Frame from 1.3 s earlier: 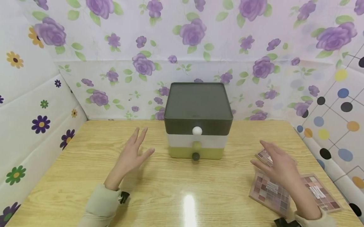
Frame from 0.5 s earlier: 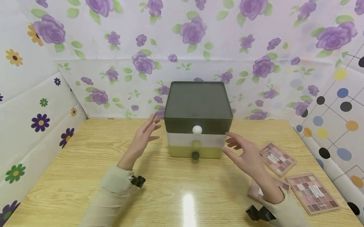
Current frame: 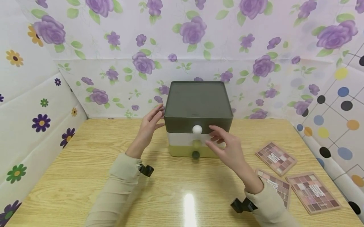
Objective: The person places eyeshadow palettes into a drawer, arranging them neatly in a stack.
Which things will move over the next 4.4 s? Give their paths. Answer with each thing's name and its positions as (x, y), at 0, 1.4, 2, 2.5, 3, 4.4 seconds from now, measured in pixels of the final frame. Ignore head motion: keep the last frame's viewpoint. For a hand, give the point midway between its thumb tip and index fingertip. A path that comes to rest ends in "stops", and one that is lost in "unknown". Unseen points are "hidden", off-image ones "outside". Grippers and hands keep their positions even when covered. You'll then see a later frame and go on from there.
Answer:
dark green drawer with white knob: (198, 124) (198, 128) (199, 134) (200, 138) (201, 142) (201, 147)
right hand: (205, 135) (193, 136) (193, 147) (195, 155) (196, 161) (229, 175)

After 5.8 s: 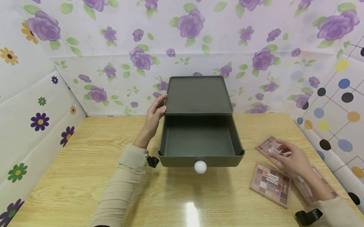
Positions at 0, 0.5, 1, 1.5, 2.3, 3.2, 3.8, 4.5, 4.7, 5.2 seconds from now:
pink eyeshadow palette: (276, 153) (276, 153) (275, 152) (275, 150) (278, 145) (282, 135) (281, 130) (271, 127) (265, 127) (249, 128)
right hand: (268, 147) (281, 150) (283, 155) (283, 151) (289, 142) (298, 132) (298, 126) (290, 121) (283, 120) (267, 118)

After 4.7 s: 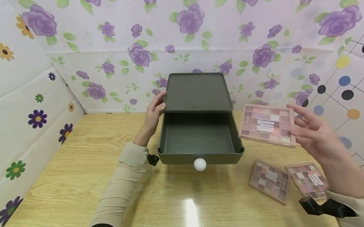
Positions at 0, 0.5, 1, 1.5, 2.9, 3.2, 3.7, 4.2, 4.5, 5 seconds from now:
pink eyeshadow palette: (268, 125) (253, 127) (235, 126) (219, 128) (182, 136) (183, 137) (184, 139) stops
right hand: (284, 118) (267, 116) (249, 116) (232, 115) (193, 124) (194, 126) (197, 131) (198, 132) (205, 131) (222, 131)

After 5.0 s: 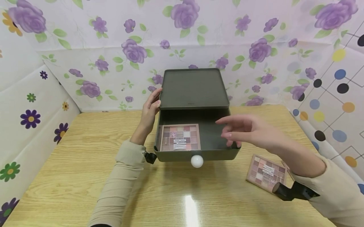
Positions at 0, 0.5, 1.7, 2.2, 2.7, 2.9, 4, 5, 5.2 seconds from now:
pink eyeshadow palette: (266, 176) (266, 176) (266, 176) (266, 176) (266, 176) (267, 176) (265, 172) (270, 159) (272, 155)
right hand: (218, 128) (233, 133) (256, 157) (267, 170) (272, 178) (271, 179) (268, 175) (274, 163) (276, 159)

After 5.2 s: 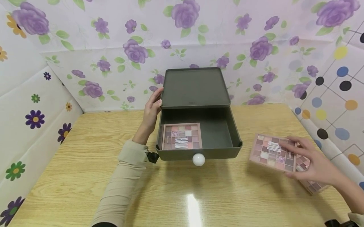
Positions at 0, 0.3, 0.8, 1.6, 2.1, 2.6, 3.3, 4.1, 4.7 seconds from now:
pink eyeshadow palette: (273, 153) (277, 148) (280, 140) (277, 132) (268, 126) (248, 124) (225, 124) (201, 128) (190, 131)
right hand: (278, 157) (281, 153) (287, 146) (281, 139) (274, 133) (256, 129) (233, 129) (208, 130) (196, 133)

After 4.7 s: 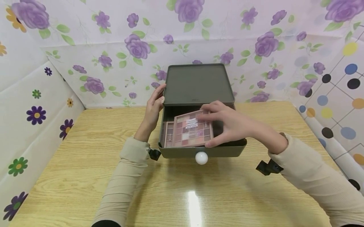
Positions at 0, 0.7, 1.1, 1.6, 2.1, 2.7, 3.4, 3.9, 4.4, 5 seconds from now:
pink eyeshadow palette: (193, 129) (185, 133) stops
right hand: (199, 131) (193, 135) (193, 136) (197, 128) (209, 130) (226, 130) (248, 134) (264, 132) (276, 140) (293, 150)

